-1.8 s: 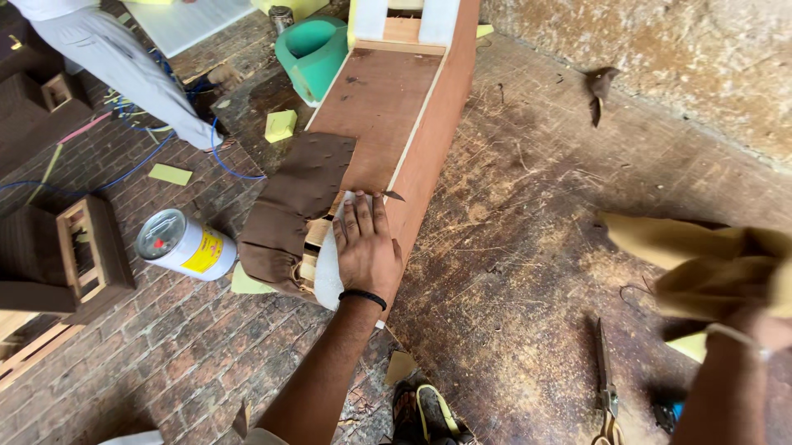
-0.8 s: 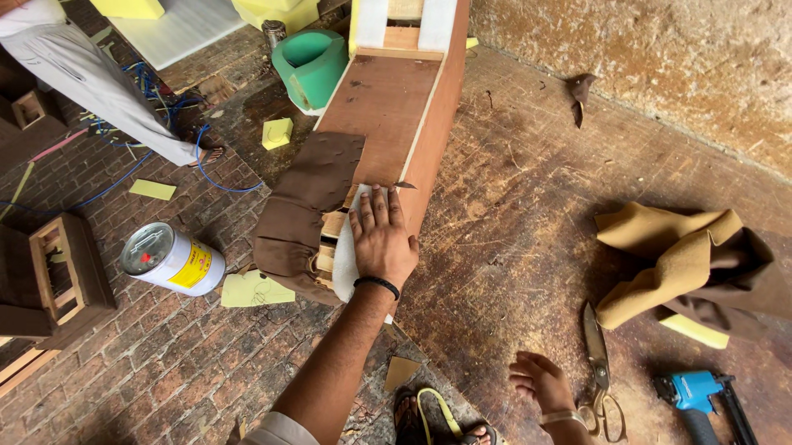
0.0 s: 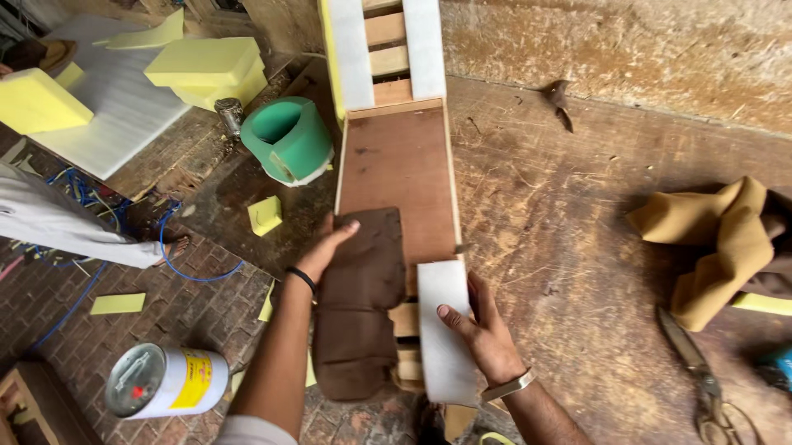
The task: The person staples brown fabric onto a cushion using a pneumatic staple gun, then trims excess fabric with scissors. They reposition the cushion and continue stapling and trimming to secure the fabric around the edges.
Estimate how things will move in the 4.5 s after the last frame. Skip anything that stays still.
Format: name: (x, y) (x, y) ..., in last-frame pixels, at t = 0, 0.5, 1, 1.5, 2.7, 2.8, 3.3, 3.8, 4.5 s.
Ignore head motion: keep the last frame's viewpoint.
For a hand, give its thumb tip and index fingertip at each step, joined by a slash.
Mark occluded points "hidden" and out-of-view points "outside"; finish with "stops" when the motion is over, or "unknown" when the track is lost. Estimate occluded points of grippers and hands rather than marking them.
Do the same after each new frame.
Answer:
wooden sofa arm frame with yellow foam and brown padding: (396, 185) (432, 195) (453, 196) (437, 208) (426, 220) (428, 222) (442, 255) (529, 274) (424, 222)
left hand: (361, 228)/(335, 209) (469, 251)/(425, 178) (441, 314)/(448, 251) (411, 331)/(410, 280) (321, 279)/(328, 235) (322, 278)/(328, 234) (378, 299)/(353, 252) (440, 278)/(437, 239) (440, 340)/(431, 275)
right hand: (446, 310)/(472, 274) (553, 324)/(541, 323) (416, 378)/(404, 380) (570, 195)/(576, 190) (651, 283)/(658, 302) (649, 299)/(655, 317) (632, 414)/(647, 441) outside (481, 444)/(522, 383)

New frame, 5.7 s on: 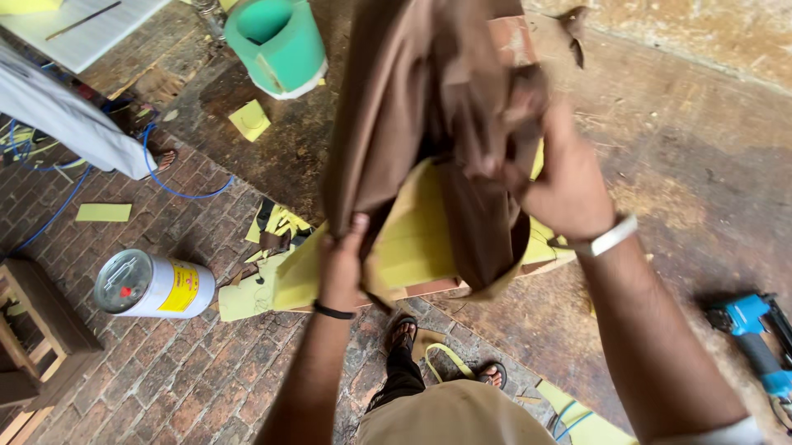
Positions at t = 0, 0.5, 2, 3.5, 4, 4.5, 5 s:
brown tufted fabric with tan backing: (427, 124) (420, 184) (452, 216) (456, 194) (459, 201) (446, 206) (452, 213)
yellow foam wedge: (610, 253) (610, 253) (610, 253) (610, 253) (683, 217) (705, 90) (705, 90)
left hand: (369, 224)/(374, 226) (299, 218)/(302, 217) (399, 145)/(395, 125) (486, 187)/(483, 147) (530, 242)/(508, 204) (536, 270)/(512, 211) (554, 252)/(523, 211)
right hand: (500, 168)/(533, 110) (501, 225)/(520, 182) (531, 151)/(551, 131) (599, 190)/(598, 198) (624, 263)/(666, 242) (582, 255)/(585, 253) (587, 240)/(574, 208)

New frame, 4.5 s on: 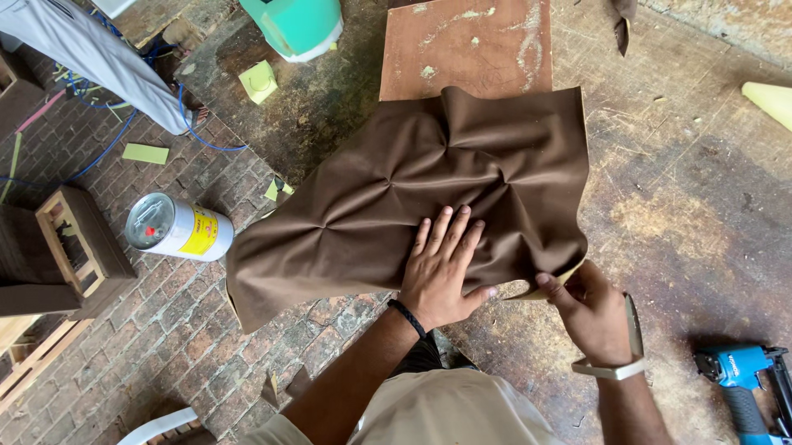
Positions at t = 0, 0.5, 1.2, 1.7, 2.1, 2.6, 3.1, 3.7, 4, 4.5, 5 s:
brown tufted fabric with tan backing: (427, 198) (419, 207) (376, 206) (381, 211) (393, 200) (422, 214) (415, 208) (426, 221) (450, 212) (432, 201) (410, 183)
left hand: (491, 289)/(476, 222) (492, 282)/(482, 226) (445, 171)/(451, 158) (460, 184)/(468, 171) (482, 237)/(485, 220) (447, 127)/(463, 127) (470, 152)/(499, 167) (372, 55)/(366, 37) (327, 167)/(322, 154) (448, 302)/(441, 284) (417, 184)/(416, 174)
right hand: (551, 279)/(560, 276) (543, 272)/(539, 233) (478, 211)/(492, 157) (623, 217)/(612, 219) (690, 218)/(705, 219) (536, 209)/(526, 209) (571, 198)/(550, 225) (605, 188)/(588, 180) (610, 175)/(640, 147) (522, 257)/(510, 223) (513, 134)/(519, 151)

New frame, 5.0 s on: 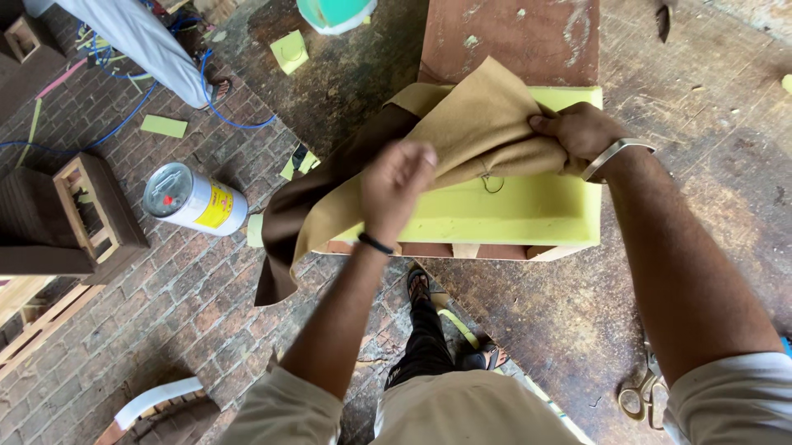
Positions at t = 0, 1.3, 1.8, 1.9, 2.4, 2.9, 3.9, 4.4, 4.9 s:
brown tufted fabric with tan backing: (427, 161) (415, 159) (446, 188) (442, 206) (436, 144) (448, 155) (418, 188) (404, 189) (410, 204)
left hand: (436, 160)/(435, 150) (431, 277)/(436, 293) (261, 245)/(283, 242) (249, 234)/(250, 238) (358, 127)/(371, 113) (372, 178)/(370, 168) (209, 168)/(232, 166) (219, 151)/(209, 132) (360, 158)/(360, 166)
right hand: (535, 118)/(539, 138) (522, 124)/(530, 135) (580, 231)/(559, 217) (595, 245)/(562, 223) (432, 132)/(432, 110) (458, 140)/(458, 114) (297, 249)/(293, 229) (423, 128)/(440, 74) (459, 223)/(445, 219)

